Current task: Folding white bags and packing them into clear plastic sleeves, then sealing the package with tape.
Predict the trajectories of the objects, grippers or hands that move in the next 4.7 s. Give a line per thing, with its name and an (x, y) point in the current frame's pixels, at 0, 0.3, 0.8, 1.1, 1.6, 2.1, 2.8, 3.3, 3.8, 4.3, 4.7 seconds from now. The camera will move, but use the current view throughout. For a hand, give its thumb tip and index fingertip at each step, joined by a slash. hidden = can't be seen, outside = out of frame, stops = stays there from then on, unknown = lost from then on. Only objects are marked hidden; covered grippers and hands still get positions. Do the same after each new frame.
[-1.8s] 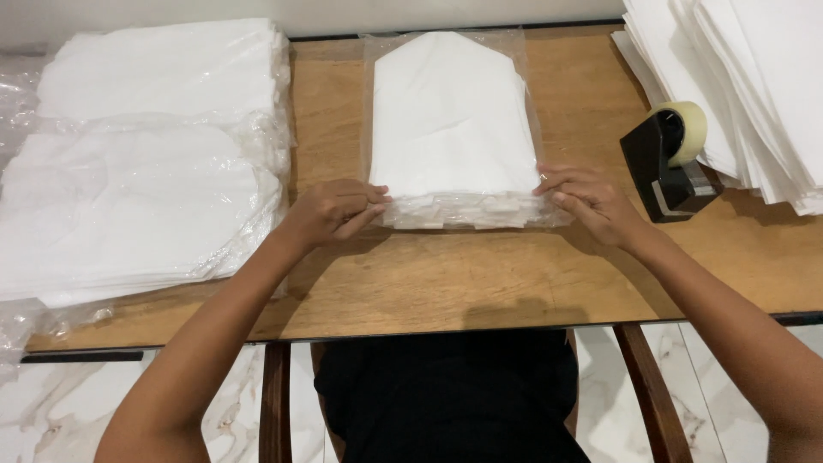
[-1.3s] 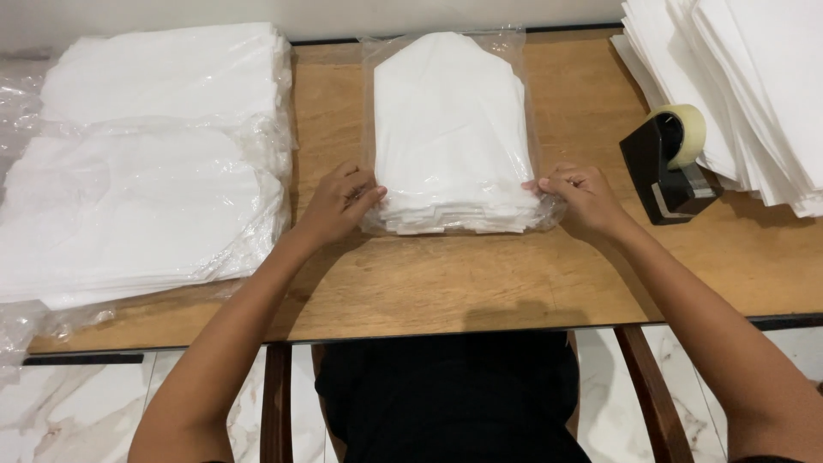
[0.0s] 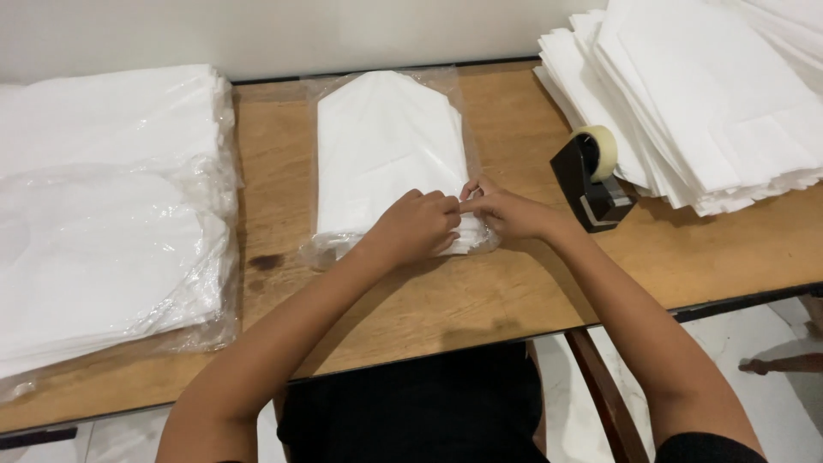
left hand: (450, 234)/(453, 226) (456, 227)/(460, 221) (622, 188)/(607, 183) (613, 185)/(568, 178) (621, 191)/(586, 194) (625, 185)/(613, 197) (629, 218)/(629, 221) stops
right hand: (486, 217)/(448, 213) (491, 210)/(477, 198) (635, 188)/(632, 186) (627, 191)/(629, 196) (627, 191)/(622, 200) (633, 187)/(625, 196) (633, 204)/(630, 210) (631, 208)/(625, 216) (630, 206)/(622, 217) stops

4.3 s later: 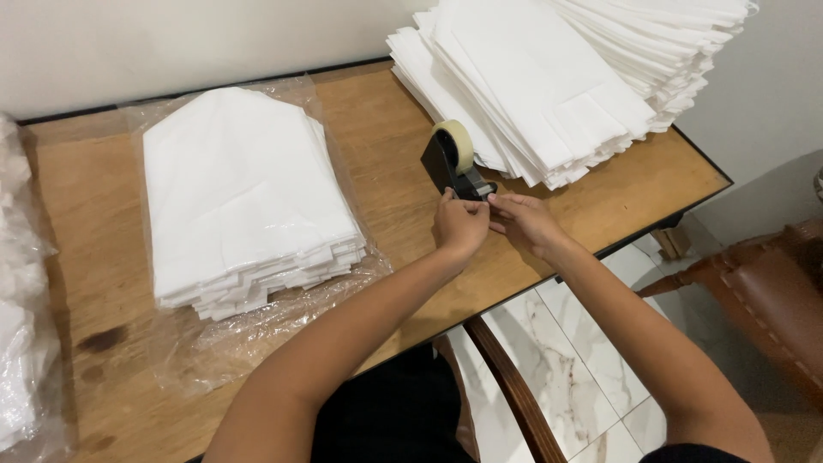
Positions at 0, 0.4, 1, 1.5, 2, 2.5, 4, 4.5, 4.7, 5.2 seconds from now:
piece of clear tape: (486, 198) (486, 197) (487, 197) (485, 198) (485, 199) (482, 207) (353, 275) hidden hidden hidden
left hand: (484, 206)/(486, 209) (484, 208)/(489, 211) (484, 208)/(488, 210) (483, 208)/(489, 210) (483, 209)/(489, 211) (478, 213)/(480, 213) (346, 292)/(342, 282) (218, 424)/(236, 378) (167, 422)/(209, 359) (181, 369)/(182, 360)
right hand: (486, 194)/(485, 201) (485, 195)/(483, 199) (486, 195)/(482, 199) (485, 197)/(483, 198) (482, 195)/(484, 197) (494, 203)/(488, 207) (361, 270)/(362, 266) (392, 320)/(370, 317) (388, 311)/(367, 339) (377, 313)/(350, 336)

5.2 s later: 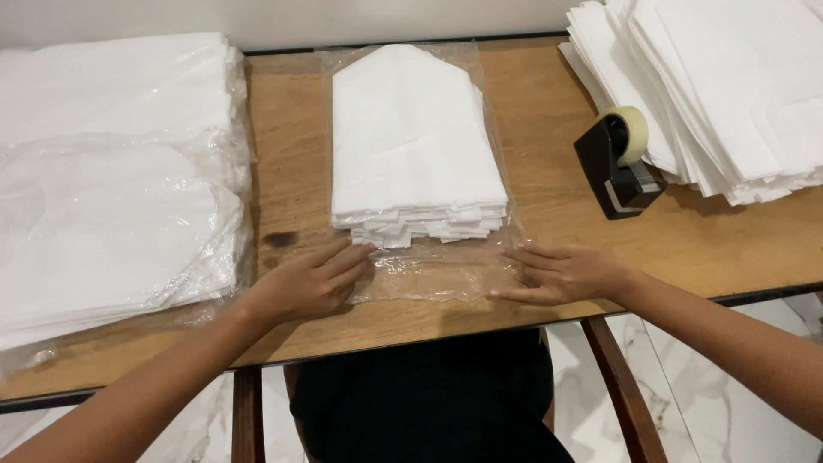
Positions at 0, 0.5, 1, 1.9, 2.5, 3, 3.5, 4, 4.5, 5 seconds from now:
piece of clear tape: hidden (541, 193) (563, 101) (551, 130) (543, 149) (532, 140) (520, 152) (516, 146) (522, 146) (492, 158)
left hand: (354, 276)/(354, 270) (352, 274)/(343, 266) (322, 190)/(323, 196) (350, 284)/(349, 289) (330, 243)/(318, 239) (342, 250)/(325, 245) (342, 204)/(335, 223) (454, 221)/(456, 191) (464, 191)/(454, 195) (460, 190)/(450, 196)
right hand: (522, 278)/(492, 292) (520, 243)/(508, 225) (533, 169)/(573, 101) (515, 276)/(500, 279) (508, 218)/(549, 156) (510, 207)/(535, 143) (506, 184)/(531, 152) (491, 186)/(521, 147) (500, 185)/(530, 148) (487, 179)/(500, 159)

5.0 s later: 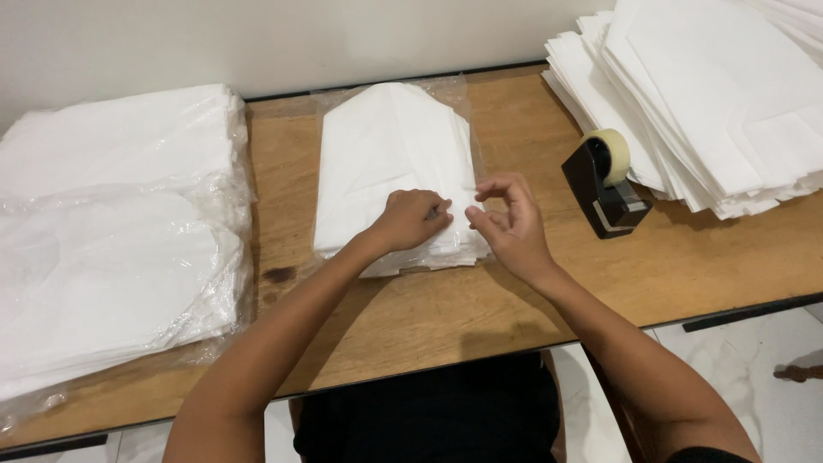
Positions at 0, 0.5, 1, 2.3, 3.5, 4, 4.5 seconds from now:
piece of clear tape: (472, 189) (461, 205) (455, 209) (455, 218) (454, 212) hidden hidden
right hand: (469, 209)/(480, 189) (460, 213)/(462, 203) (457, 218)/(458, 200) (459, 226)/(469, 173) (458, 213)/(483, 175) (455, 207)/(473, 182) (462, 202)/(471, 185)

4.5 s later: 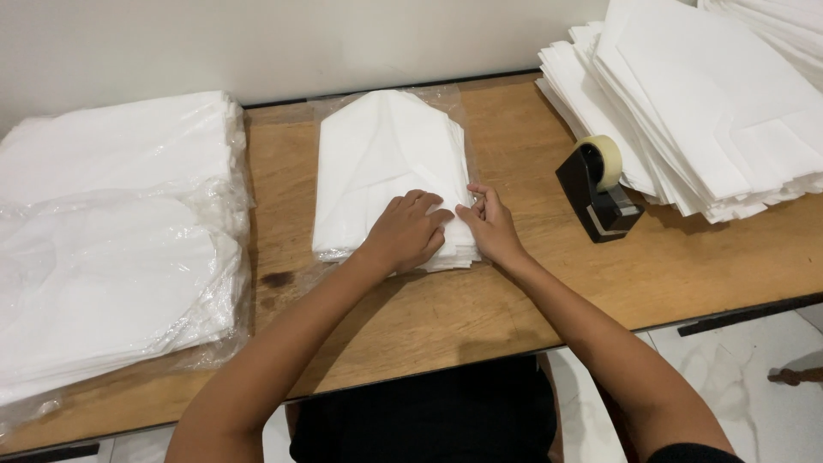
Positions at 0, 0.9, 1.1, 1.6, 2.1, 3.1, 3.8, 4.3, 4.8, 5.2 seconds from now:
left hand: (440, 229)/(447, 219) (614, 205)/(607, 200) (634, 205)/(618, 199) (632, 210)/(632, 203) (627, 215)/(612, 206) (645, 200)/(641, 211) (641, 223)/(635, 224) (640, 226)/(635, 226) (640, 227)/(633, 226) (643, 235)/(639, 234)
right hand: (459, 207)/(468, 190) (639, 179)/(642, 172) (644, 197)/(645, 201) (641, 200)/(642, 212) (641, 203)/(637, 212) (636, 197)/(633, 204) (648, 221)/(643, 224) (640, 220)/(634, 227) (637, 217)/(628, 224) (640, 223)/(631, 227)

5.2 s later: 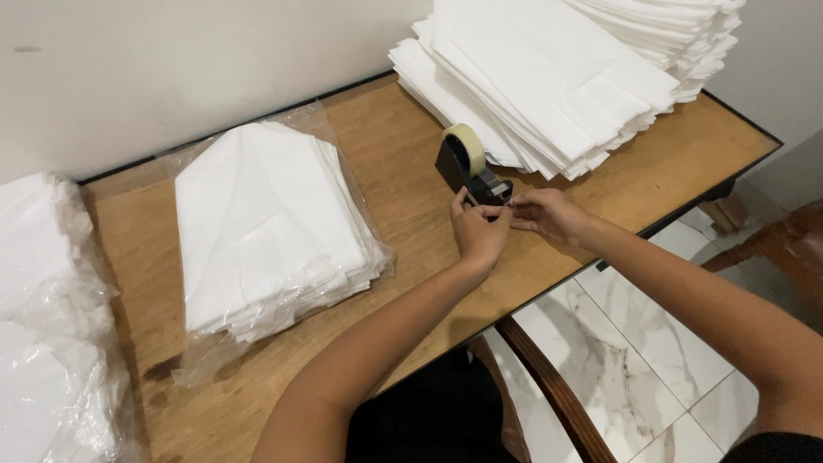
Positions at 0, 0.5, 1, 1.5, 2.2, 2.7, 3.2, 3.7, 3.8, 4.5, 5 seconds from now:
piece of clear tape: (507, 205) (486, 223) (432, 250) (376, 221) (206, 255) (187, 232) (193, 219) (203, 235) (208, 226) (214, 219) (184, 254)
left hand: (507, 213)/(506, 211) (477, 228)/(480, 227) (428, 259)/(425, 258) (272, 301)/(270, 278) (205, 365)/(200, 355) (211, 346)/(203, 328) (207, 322)/(212, 321) (206, 323)/(207, 325) (203, 322)/(200, 330) (197, 324)/(201, 307) (211, 331)/(221, 318)
right hand: (511, 198)/(507, 202) (516, 202)/(509, 185) (439, 245)/(442, 236) (398, 246)/(388, 217) (247, 341)/(202, 273) (217, 333)/(192, 249) (219, 330)/(201, 235) (240, 314)/(206, 251) (236, 313)/(216, 242) (240, 311)/(220, 234) (234, 317)/(189, 256)

